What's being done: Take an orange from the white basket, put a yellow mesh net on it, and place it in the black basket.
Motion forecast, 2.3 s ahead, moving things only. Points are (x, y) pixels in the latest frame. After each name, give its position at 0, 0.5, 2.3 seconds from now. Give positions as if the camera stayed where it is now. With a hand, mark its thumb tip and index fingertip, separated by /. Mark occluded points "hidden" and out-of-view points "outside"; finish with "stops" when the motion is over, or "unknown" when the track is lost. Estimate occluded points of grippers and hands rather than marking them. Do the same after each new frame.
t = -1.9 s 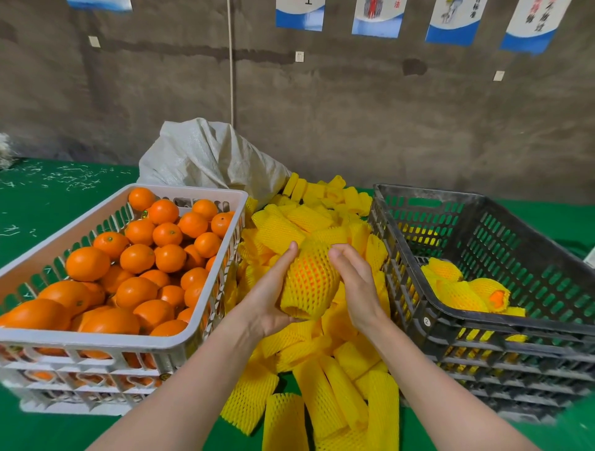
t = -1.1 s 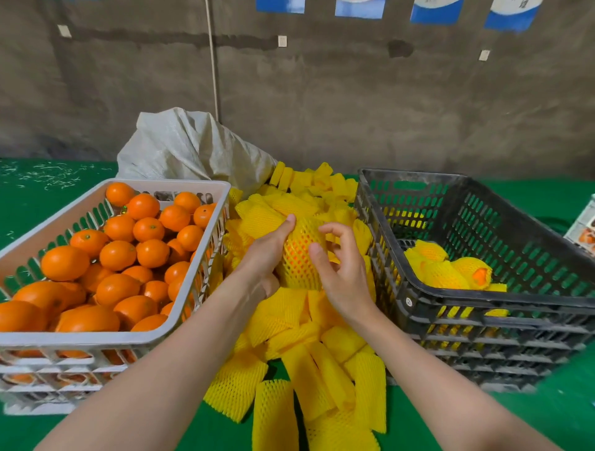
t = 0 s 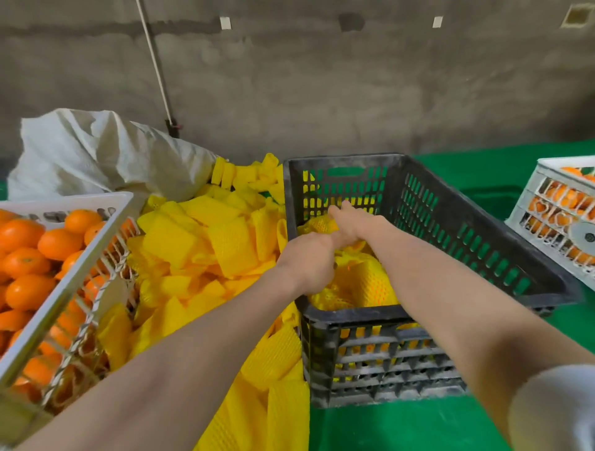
left hand: (327, 254)/(350, 228) (308, 240)/(326, 231) outside
right hand: (337, 243)/(330, 210) (308, 207)/(305, 187) (101, 267)/(80, 274)

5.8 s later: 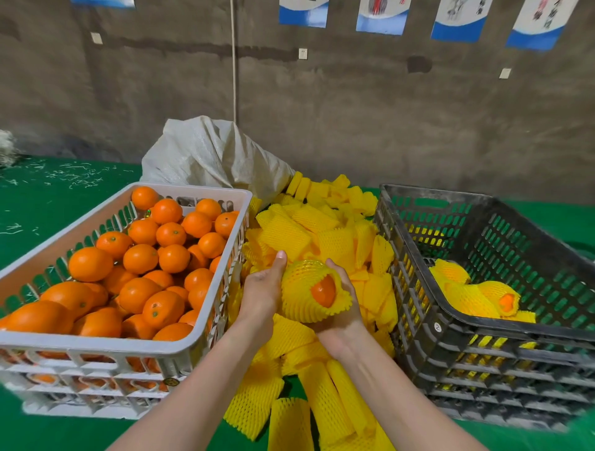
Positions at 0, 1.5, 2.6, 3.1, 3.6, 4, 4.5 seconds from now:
orange: (314, 290) (308, 290) (337, 278) (477, 248) (462, 248) hidden hidden
yellow mesh net: (309, 290) (307, 293) (336, 276) (473, 243) (456, 248) hidden hidden
left hand: (280, 249)/(292, 275) (304, 261)/(317, 276) (327, 242)/(338, 260) (430, 227)/(443, 233) (441, 277)/(461, 262) (437, 277)/(461, 259) (432, 269)/(439, 260)
right hand: (327, 267)/(313, 265) (320, 256)/(310, 261) (309, 299)/(328, 248) (442, 254)/(473, 218) (453, 266)/(448, 236) (433, 279)/(419, 249) (420, 224)/(413, 217)

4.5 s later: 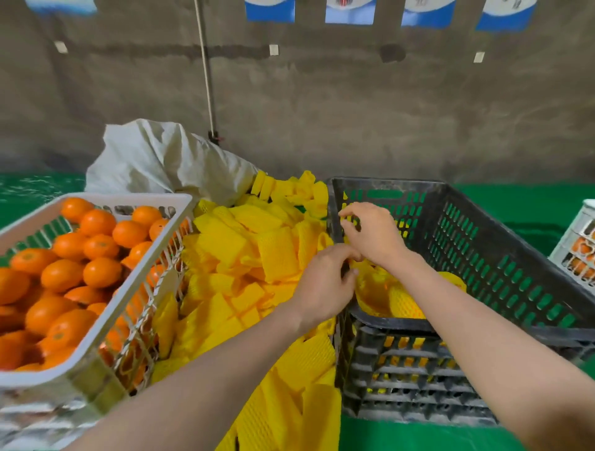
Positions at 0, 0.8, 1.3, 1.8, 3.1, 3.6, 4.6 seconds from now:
orange: (73, 329) (73, 329) (69, 330) (78, 275) (197, 266) (192, 271) (226, 286)
yellow mesh net: hidden (228, 338) (197, 301) (178, 297) (204, 277) (194, 275) (220, 288)
left hand: (351, 266)/(360, 257) (118, 278)/(129, 272) (88, 314)/(78, 308) (78, 270)/(79, 254) (179, 246)/(212, 245) (163, 237)/(206, 242) (180, 249)/(197, 276)
right hand: (344, 218)/(339, 212) (223, 341)/(245, 317) (208, 284)/(200, 274) (186, 263)/(163, 260) (213, 238)/(216, 248) (213, 229)/(211, 261) (233, 254)/(206, 266)

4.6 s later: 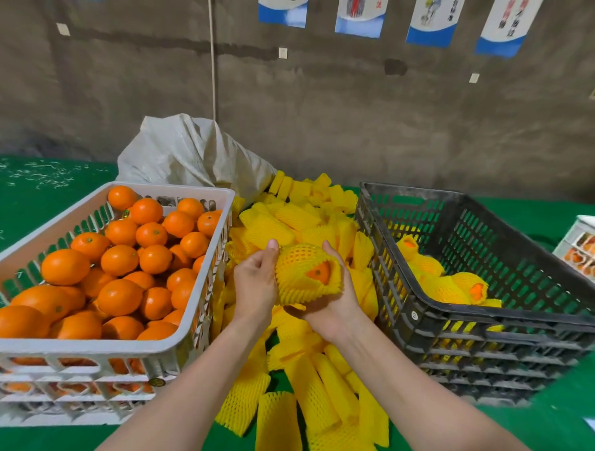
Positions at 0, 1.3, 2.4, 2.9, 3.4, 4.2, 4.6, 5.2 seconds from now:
orange: (311, 272) (321, 270) (438, 229) hidden hidden hidden hidden hidden
yellow mesh net: (306, 274) (316, 272) (425, 229) hidden hidden hidden hidden hidden
orange: (120, 297) (120, 297) (120, 297) (120, 297) (120, 297) (120, 297) (118, 296) (153, 245)
yellow mesh net: hidden hidden hidden hidden hidden (255, 306) (246, 278) (239, 275)
left hand: (273, 238)/(283, 263) (329, 240)/(332, 250) (419, 265)/(421, 246) (426, 253)/(430, 248) (315, 237)/(327, 234) (206, 273)/(225, 263) (142, 278)/(134, 264) (164, 247)/(154, 227)
right hand: (320, 244)/(290, 255) (326, 235)/(323, 233) (415, 244)/(422, 214) (400, 246)/(400, 228) (341, 233)/(340, 223) (267, 296)/(266, 288) (251, 255)/(249, 247) (242, 236)/(225, 233)

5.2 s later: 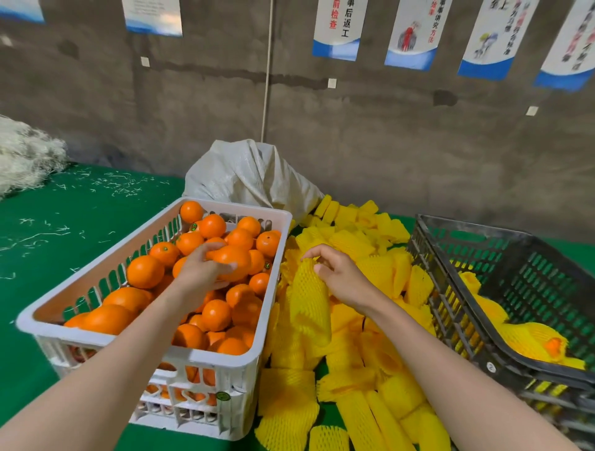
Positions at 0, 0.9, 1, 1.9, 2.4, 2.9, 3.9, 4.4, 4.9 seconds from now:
orange: (231, 262) (309, 263) (314, 269) (323, 269) (328, 275) (332, 281) (347, 289) (352, 281) (360, 272)
yellow mesh net: (310, 300) (334, 306) (344, 307) (328, 297) (337, 290) (346, 284) (351, 290) (358, 281) (357, 272)
left hand: (237, 264)/(228, 244) (317, 257)/(313, 240) (323, 260)/(320, 245) (315, 251)/(322, 244) unknown
right hand: (314, 262)/(299, 258) (332, 266)/(332, 262) (343, 258)/(342, 255) (357, 249)/(358, 282) unknown

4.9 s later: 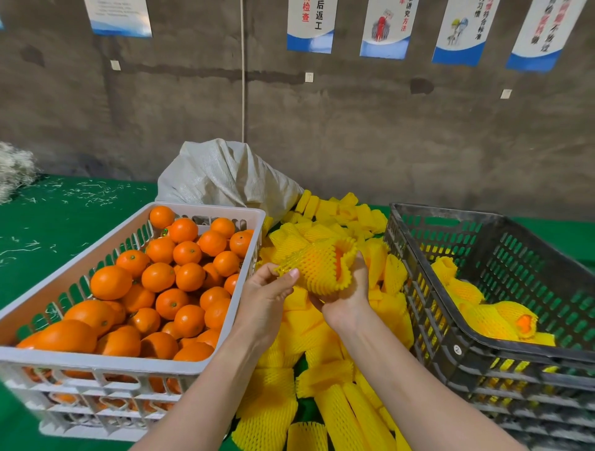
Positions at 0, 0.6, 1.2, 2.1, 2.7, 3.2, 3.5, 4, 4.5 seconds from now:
orange: (325, 266) (324, 267) (304, 276) (303, 294) (339, 269) (495, 239) (484, 267) hidden hidden
yellow mesh net: (319, 266) (319, 267) (301, 280) (303, 292) (338, 274) (486, 241) (471, 267) hidden hidden
left hand: (297, 273)/(289, 273) (292, 268)/(293, 273) (292, 271)/(311, 267) (300, 255)/(325, 271) (333, 230)/(335, 250) (440, 253)/(444, 246) (468, 295)/(479, 279) (475, 292)/(479, 278) (372, 263)/(373, 250)
right hand: (338, 247)/(321, 253) (343, 248)/(318, 252) (327, 254)/(317, 258) (328, 255)/(335, 276) (317, 280)/(328, 238) (466, 233)/(490, 215) (469, 278)/(473, 257) (449, 280)/(442, 269) (400, 236)/(398, 238)

